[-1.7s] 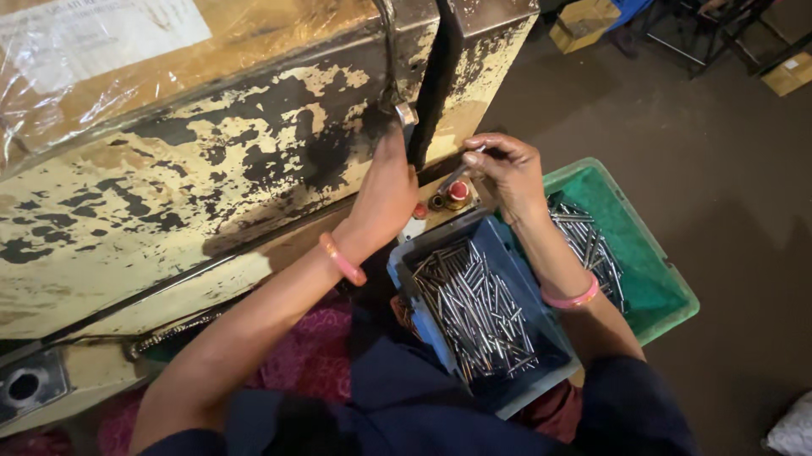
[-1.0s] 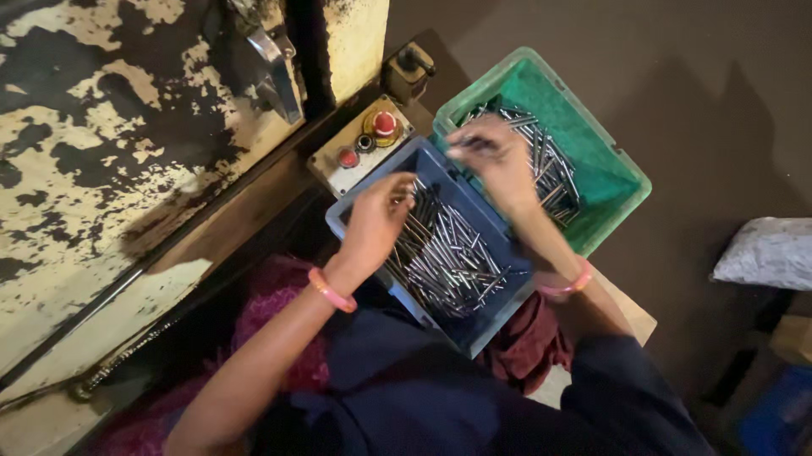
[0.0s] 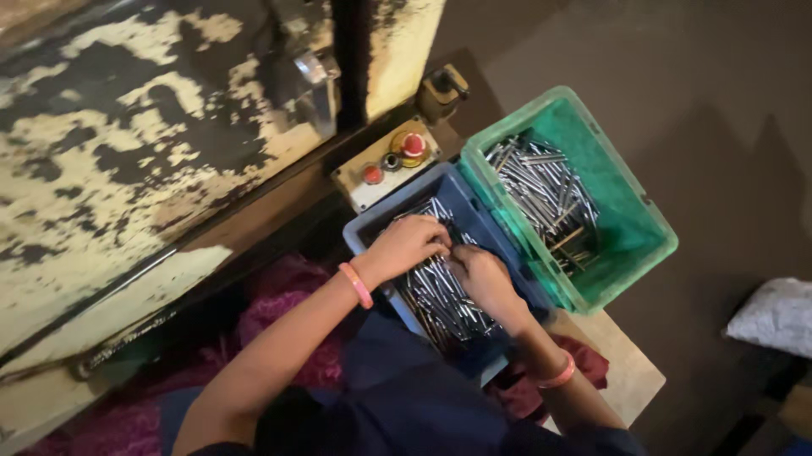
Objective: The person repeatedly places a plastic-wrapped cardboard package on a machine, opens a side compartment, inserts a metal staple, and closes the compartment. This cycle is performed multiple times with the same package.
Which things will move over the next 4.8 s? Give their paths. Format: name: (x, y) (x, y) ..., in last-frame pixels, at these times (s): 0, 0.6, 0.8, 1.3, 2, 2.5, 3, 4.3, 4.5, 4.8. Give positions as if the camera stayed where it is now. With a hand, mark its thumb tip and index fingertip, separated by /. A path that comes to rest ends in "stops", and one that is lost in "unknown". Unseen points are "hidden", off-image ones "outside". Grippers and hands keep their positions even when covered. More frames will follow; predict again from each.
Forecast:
steel pin: (447, 248) (250, 238) (251, 252) outside outside outside outside outside stops
left hand: (443, 252)/(444, 246) (238, 210)/(257, 212) (236, 225)/(255, 225) outside outside outside outside outside outside outside
right hand: (448, 264)/(451, 259) (406, 164)/(390, 161) (406, 167)/(390, 163) (325, 66)/outside outside outside outside outside outside outside

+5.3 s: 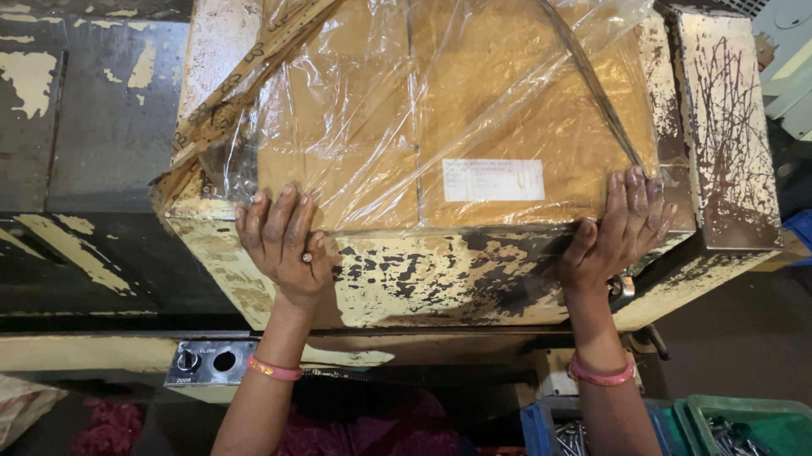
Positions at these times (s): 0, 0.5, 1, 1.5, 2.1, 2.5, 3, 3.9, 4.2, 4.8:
sliding machine door with plastic-covered cardboard: (421, 194) (421, 194) (421, 194) (421, 194) (421, 194) (421, 194) (421, 194) (421, 194) (421, 194) (397, 214)
steel pin: (307, 257) (308, 258) (308, 257) (308, 258) (307, 257) (306, 257) (297, 261) (313, 255) (506, 317) (618, 332)
right hand: (594, 220)/(614, 174) (596, 221)/(615, 174) (596, 222)/(615, 176) (595, 222)/(614, 176) (590, 220)/(609, 175) (588, 220)/(607, 175) (585, 220)/(606, 178) (567, 203)/(586, 163) (511, 320)/(514, 294) (625, 353)/(610, 331)

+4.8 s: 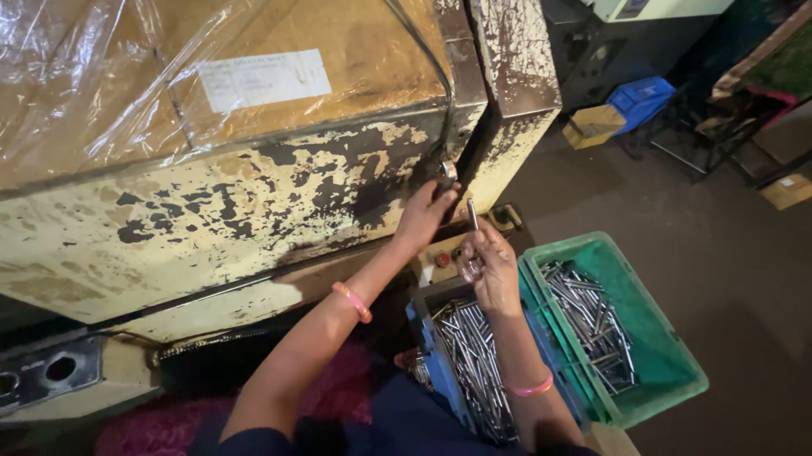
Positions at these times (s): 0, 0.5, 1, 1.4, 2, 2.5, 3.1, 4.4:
sliding machine door with plastic-covered cardboard: (216, 152) (180, 132) outside outside outside outside outside outside
steel pin: (473, 217) (498, 200) (417, 186) (278, 139) (240, 62) (238, 65) (220, 58) (223, 56)
steel pin: hidden hidden hidden (214, 38) (231, 71) (244, 95) hidden hidden
black selector knob: (6, 383) (6, 383) (6, 383) (6, 383) (6, 383) (6, 383) (6, 383) (50, 443)
left hand: (452, 192)/(451, 185) (438, 175)/(442, 160) (204, 239)/(211, 250) (179, 282)/(189, 292) (202, 335)/(207, 343) (197, 340)/(203, 342) (201, 349)/(208, 351) (71, 421)/(82, 432)
right hand: (481, 232)/(468, 217) (521, 202)/(513, 200) (433, 189)/(426, 185) (302, 129)/(291, 129) (211, 30)/(224, 20) (266, 39)/(241, 41) (224, 26)/(222, 48) (212, 41)/(217, 59)

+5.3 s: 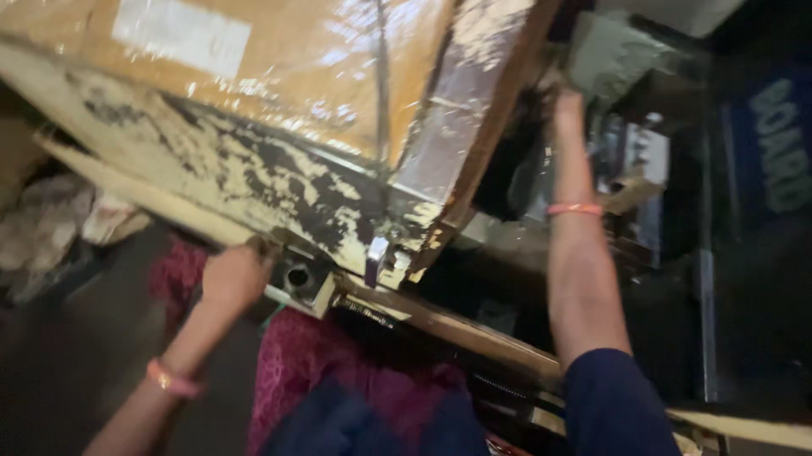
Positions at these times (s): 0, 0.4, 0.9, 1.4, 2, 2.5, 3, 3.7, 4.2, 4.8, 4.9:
sliding machine door with plastic-covered cardboard: (247, 120) (248, 84) (311, 98) (483, 234) (582, 300) (630, 225) stops
steel pin: hidden (530, 161) (576, 227) (699, 393) (708, 455) outside outside hidden hidden hidden hidden
steel pin: hidden hidden hidden hidden hidden hidden hidden outside (462, 343) (430, 225) (447, 193)
black selector knob: (264, 253) (280, 253) stops
left hand: (281, 249)/(264, 249) (383, 264)/(382, 225) (415, 256)/(377, 205) (553, 362)/(557, 296) (649, 416)/(673, 353) outside outside outside (471, 321)/(478, 324) (449, 198)/(460, 152) (463, 182)/(472, 125)
right hand: (559, 66)/(539, 72) (517, 147)/(506, 135) (563, 221)/(557, 199) (695, 379)/(713, 362) (699, 437)/(714, 433) outside outside outside (610, 443)/(600, 418) (766, 338)/outside (762, 294)/outside

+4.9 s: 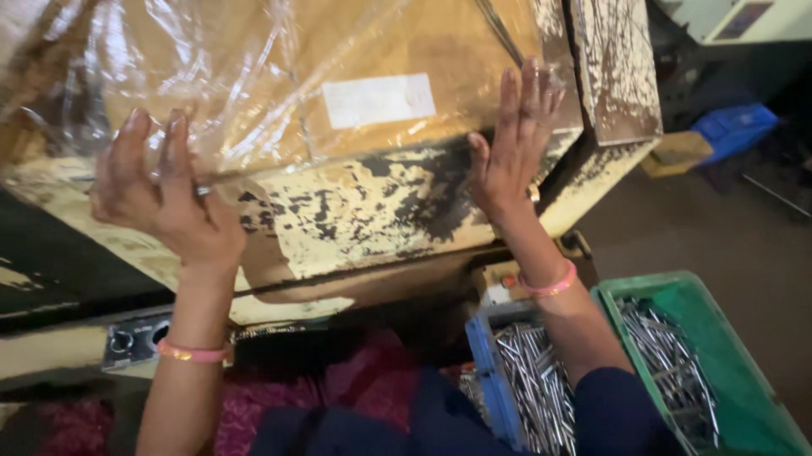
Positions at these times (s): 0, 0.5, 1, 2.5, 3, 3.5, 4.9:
steel pin: (203, 191) (217, 197) (227, 195) stops
left hand: (208, 175)/(183, 125) (220, 165)/(210, 135) (233, 172)/(228, 134) (240, 173)/(228, 134) stops
right hand: (476, 134)/(509, 74) (481, 135)/(510, 75) (490, 138)/(510, 86) (494, 141)/(511, 88) stops

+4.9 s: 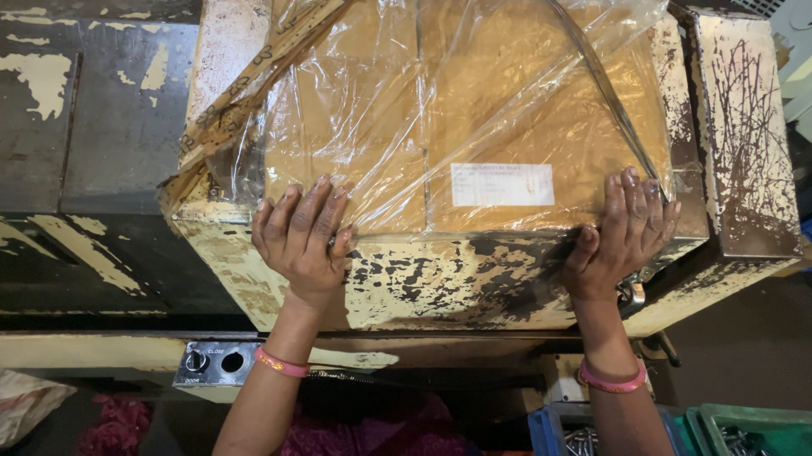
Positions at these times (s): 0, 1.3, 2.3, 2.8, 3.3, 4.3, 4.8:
sliding machine door with plastic-covered cardboard: (429, 199) (429, 199) (429, 199) (429, 199) (429, 199) (412, 227) (330, 222)
steel pin: (331, 241) (326, 242) (319, 236) (423, 266) (510, 291) (637, 365) (622, 336)
left hand: (346, 226)/(341, 191) (338, 227)/(333, 193) (333, 221)/(329, 190) (320, 209)/(323, 179) (510, 299)/(519, 276) (611, 268)/(616, 293) (512, 245)/(519, 282)
right hand: (595, 226)/(609, 176) (588, 222)/(604, 173) (578, 215)/(594, 168) (561, 203)/(581, 156) (500, 319)/(513, 282) (629, 390)/(614, 369) (638, 353)/(621, 347)

